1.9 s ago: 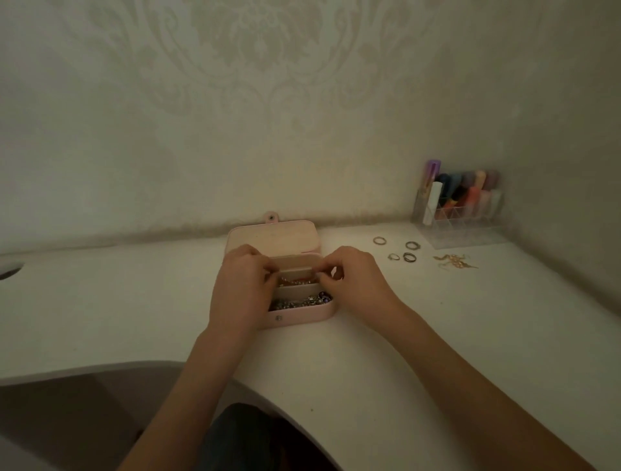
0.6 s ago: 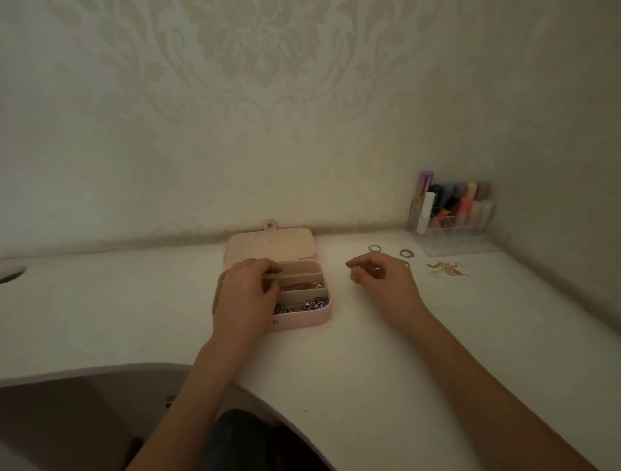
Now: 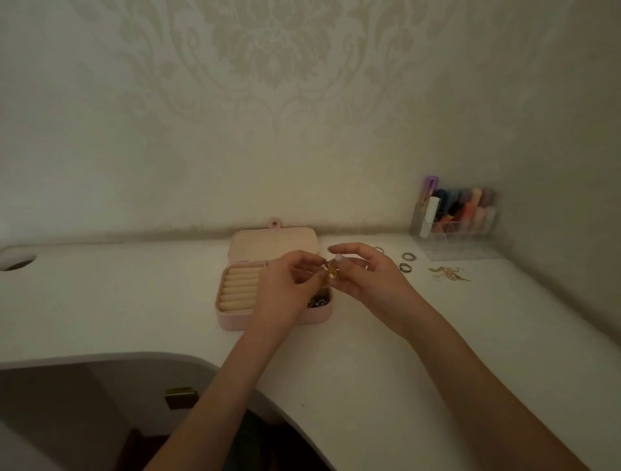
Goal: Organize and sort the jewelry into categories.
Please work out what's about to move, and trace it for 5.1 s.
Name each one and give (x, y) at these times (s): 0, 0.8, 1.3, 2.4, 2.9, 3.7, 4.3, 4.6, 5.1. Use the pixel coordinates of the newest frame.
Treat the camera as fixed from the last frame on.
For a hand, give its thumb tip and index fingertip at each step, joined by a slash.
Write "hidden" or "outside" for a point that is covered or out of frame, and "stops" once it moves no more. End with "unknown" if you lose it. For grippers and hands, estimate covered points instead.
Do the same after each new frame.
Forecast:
gold drop earring: (332, 271) (326, 266) (307, 271) (311, 292) (311, 292) (309, 278) (295, 270) (289, 264) (245, 258)
left hand: (323, 272)/(327, 263) (319, 262)/(325, 268) (305, 275)/(304, 272) (311, 283)/(312, 279) (305, 272)/(301, 271) (305, 260)/(311, 261) (288, 262)/(294, 258) (279, 260)/(279, 246) (240, 253)/(244, 248)
right hand: (333, 260)/(327, 253) (329, 271)/(329, 252) (317, 268)/(311, 243) (306, 274)/(308, 251) (305, 271)/(302, 268) (304, 280)/(312, 265) (296, 275)/(292, 269) (294, 268)/(287, 261) (251, 262)/(243, 258)

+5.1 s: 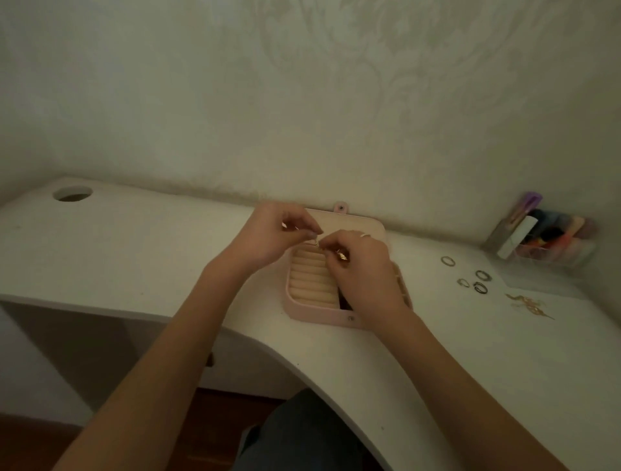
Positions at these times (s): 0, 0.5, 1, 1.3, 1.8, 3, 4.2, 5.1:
gold drop earring: (318, 243) (312, 251) (313, 254) (313, 254) (312, 254) (314, 260) stops
gold flower dangle earring: (534, 309) (534, 309) (534, 309) (534, 309) (534, 309) (534, 309) (535, 309) (507, 313)
left hand: (313, 235)/(321, 232) (307, 244)/(313, 242) (310, 249)/(314, 245) (308, 247)/(314, 244) (297, 244)/(312, 243) (284, 241)/(304, 239) (393, 255)/(410, 255) (494, 301)/(502, 289)
right hand: (327, 249)/(317, 242) (319, 254)/(310, 249) (322, 253)/(314, 251) (321, 255)/(312, 249) (320, 253)/(313, 248) (371, 265)/(361, 260) (540, 311)/(536, 305) (524, 315)/(511, 304)

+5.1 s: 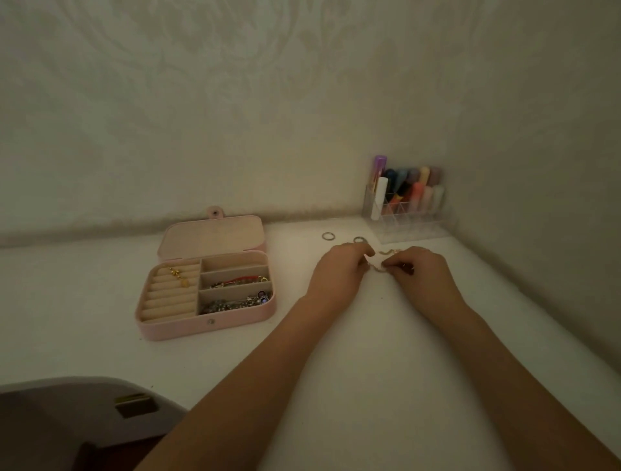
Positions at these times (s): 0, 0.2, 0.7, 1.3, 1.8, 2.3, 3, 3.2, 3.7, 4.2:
gold flower dangle earring: (379, 268) (372, 258) (371, 265) (375, 256) (379, 254) (383, 251) (309, 265) (242, 259) (180, 282) (175, 287)
left hand: (364, 261)/(370, 249) (365, 260)/(373, 247) (375, 261)/(364, 245) (371, 255)/(359, 244) (374, 259)/(367, 246) (375, 256)/(369, 247) (285, 263)/(284, 247) (219, 255)/(216, 241) (155, 280)/(155, 265) (156, 289)/(160, 272)
right hand: (392, 266)/(382, 259) (371, 259)/(368, 244) (374, 263)/(372, 252) (370, 263)/(368, 244) (381, 256)/(377, 242) (385, 249)/(381, 241) (313, 274)/(307, 261) (256, 261)/(245, 256) (188, 275)/(172, 275) (179, 280)/(164, 281)

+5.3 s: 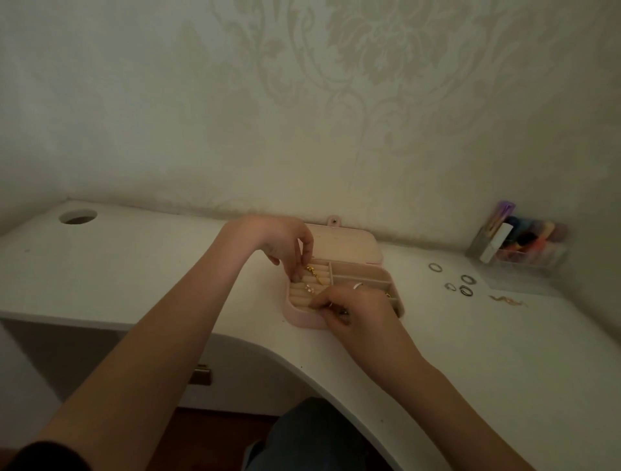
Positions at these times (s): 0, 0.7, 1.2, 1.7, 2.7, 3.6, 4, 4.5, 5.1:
gold flower dangle earring: (507, 301) (507, 301) (507, 301) (511, 303) (505, 291) (509, 302) (505, 304) (501, 304) (466, 303)
left hand: (298, 281)/(305, 265) (318, 258)/(327, 250) (468, 289)/(483, 287) (490, 302)/(503, 291) (514, 297)/(506, 275) (525, 304)/(516, 301) (517, 303)/(513, 302) (509, 287)/(509, 292) (459, 285)/(458, 292)
right hand: (319, 307)/(306, 298) (503, 285)/(494, 273) (530, 305)/(525, 299) (523, 298)/(515, 298) (508, 297)/(508, 284) (520, 291)/(513, 272) (508, 291)/(510, 268) (512, 289)/(497, 288) (470, 295)/(475, 294)

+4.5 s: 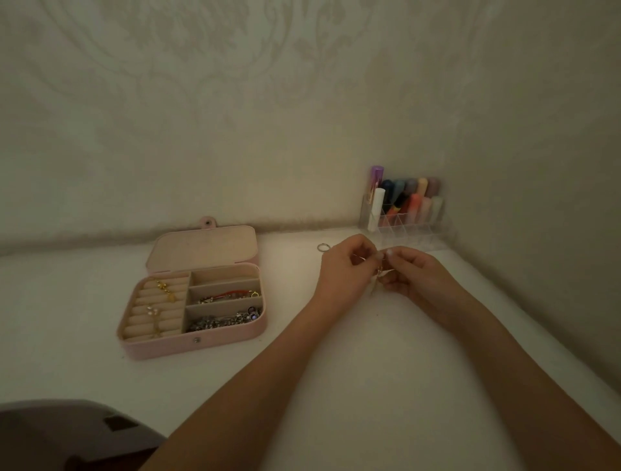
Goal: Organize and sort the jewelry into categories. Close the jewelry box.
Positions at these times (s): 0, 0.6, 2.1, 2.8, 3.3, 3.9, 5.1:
pink jewelry box: (193, 307) (193, 307) (193, 307) (193, 307) (193, 307) (220, 300) (232, 311)
gold flower dangle earring: (379, 272) (335, 279) (217, 294) (215, 300) (221, 308) stops
left hand: (379, 254)/(375, 260) (317, 266)/(314, 275) (159, 298)/(162, 297) (165, 300)/(165, 293) (158, 302)/(162, 290) (161, 259)/(166, 258) (160, 268)/(167, 254)
right hand: (384, 255)/(371, 257) (326, 276)/(327, 274) (173, 303)/(163, 297) (161, 321)/(153, 308) (186, 273)/(190, 276) (253, 242)/(240, 264) (273, 254)/(274, 248)

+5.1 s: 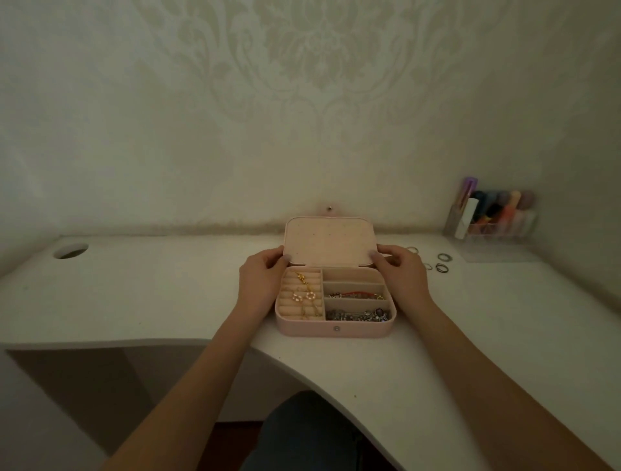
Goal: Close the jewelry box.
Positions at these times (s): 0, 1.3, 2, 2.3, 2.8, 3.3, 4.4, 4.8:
thin silver ring: (412, 251) (329, 275) hidden hidden hidden hidden hidden hidden
dark silver band ring: (444, 257) (444, 257) (444, 257) (444, 254) (360, 272) (362, 280) stops
dark patterned band ring: (441, 268) (441, 268) (441, 268) (441, 268) (441, 268) hidden (373, 273) (378, 281)
left hand: (285, 253)/(287, 243) (290, 247)/(292, 242) (308, 258)/(302, 242) (314, 260)/(305, 242) (306, 259)/(305, 241) stops
right hand: (373, 250)/(372, 246) (331, 274)/(329, 273) (445, 256)/(445, 251) (443, 250)/(444, 250) (363, 274)/(357, 265) (390, 247)/(376, 232) (379, 276)/(362, 263) (393, 263)/(363, 254)

